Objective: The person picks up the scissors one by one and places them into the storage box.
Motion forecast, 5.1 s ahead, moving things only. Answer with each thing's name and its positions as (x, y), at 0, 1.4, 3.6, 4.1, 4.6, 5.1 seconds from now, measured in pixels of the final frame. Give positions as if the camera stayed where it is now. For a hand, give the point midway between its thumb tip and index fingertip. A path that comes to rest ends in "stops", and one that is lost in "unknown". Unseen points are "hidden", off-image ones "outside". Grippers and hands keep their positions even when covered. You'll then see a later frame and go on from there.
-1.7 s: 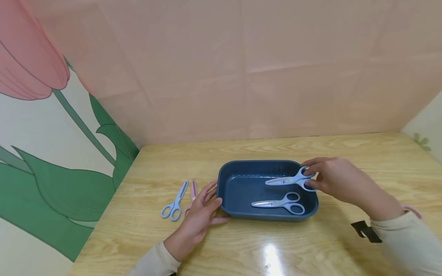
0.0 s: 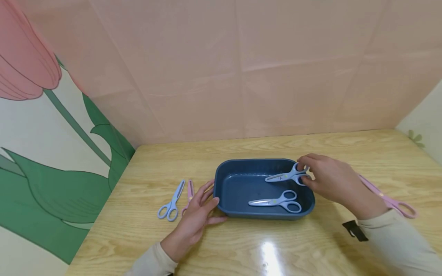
light blue scissors: (289, 176) (264, 182) stops
pink scissors: (387, 199) (387, 199) hidden hidden hidden (347, 194)
right hand: (309, 175) (317, 166) unknown

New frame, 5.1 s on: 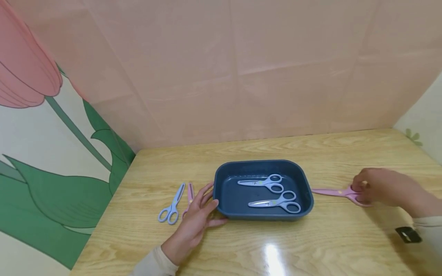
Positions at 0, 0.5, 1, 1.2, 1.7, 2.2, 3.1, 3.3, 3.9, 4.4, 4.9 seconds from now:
pink scissors: (344, 193) (338, 191) (334, 186) (330, 183) (329, 183) (328, 183) (328, 184) (329, 184) (329, 183) (335, 175) (337, 158)
right hand: (366, 197) (357, 194) (351, 186) (347, 183) (346, 180) (345, 179) (346, 181) (347, 182) (348, 184) (355, 173) (358, 158)

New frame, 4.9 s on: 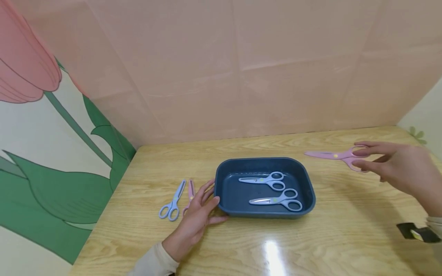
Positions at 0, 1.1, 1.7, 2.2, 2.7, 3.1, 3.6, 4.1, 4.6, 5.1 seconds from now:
pink scissors: (340, 156) (302, 174) (285, 181) (282, 184) (282, 186) (278, 186) stops
right hand: (362, 157) (320, 174) (301, 182) (299, 185) (299, 186) (301, 178) (306, 164) (319, 168) (318, 177) (315, 177)

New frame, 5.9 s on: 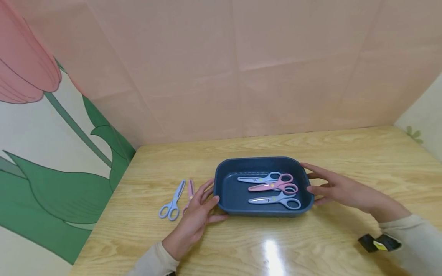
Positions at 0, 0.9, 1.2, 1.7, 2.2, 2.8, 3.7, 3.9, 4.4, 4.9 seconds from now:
light blue scissors: (175, 202) (175, 202) (175, 202) (175, 202) (176, 200) (175, 201) (178, 199) (178, 196) (178, 191) (175, 186)
left hand: (225, 187) (203, 178) (197, 187) (186, 196) (178, 212) (176, 216) (176, 210) (177, 207) (176, 200) (172, 192)

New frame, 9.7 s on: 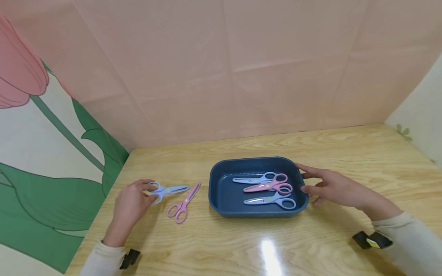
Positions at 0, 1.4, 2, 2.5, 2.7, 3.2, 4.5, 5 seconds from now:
light blue scissors: (165, 192) (179, 179) (202, 174) (217, 178) (221, 181) (225, 183) (231, 194) (235, 196)
left hand: (165, 193) (178, 182) (201, 177) (216, 181) (220, 183) (224, 185) (228, 193) (230, 196)

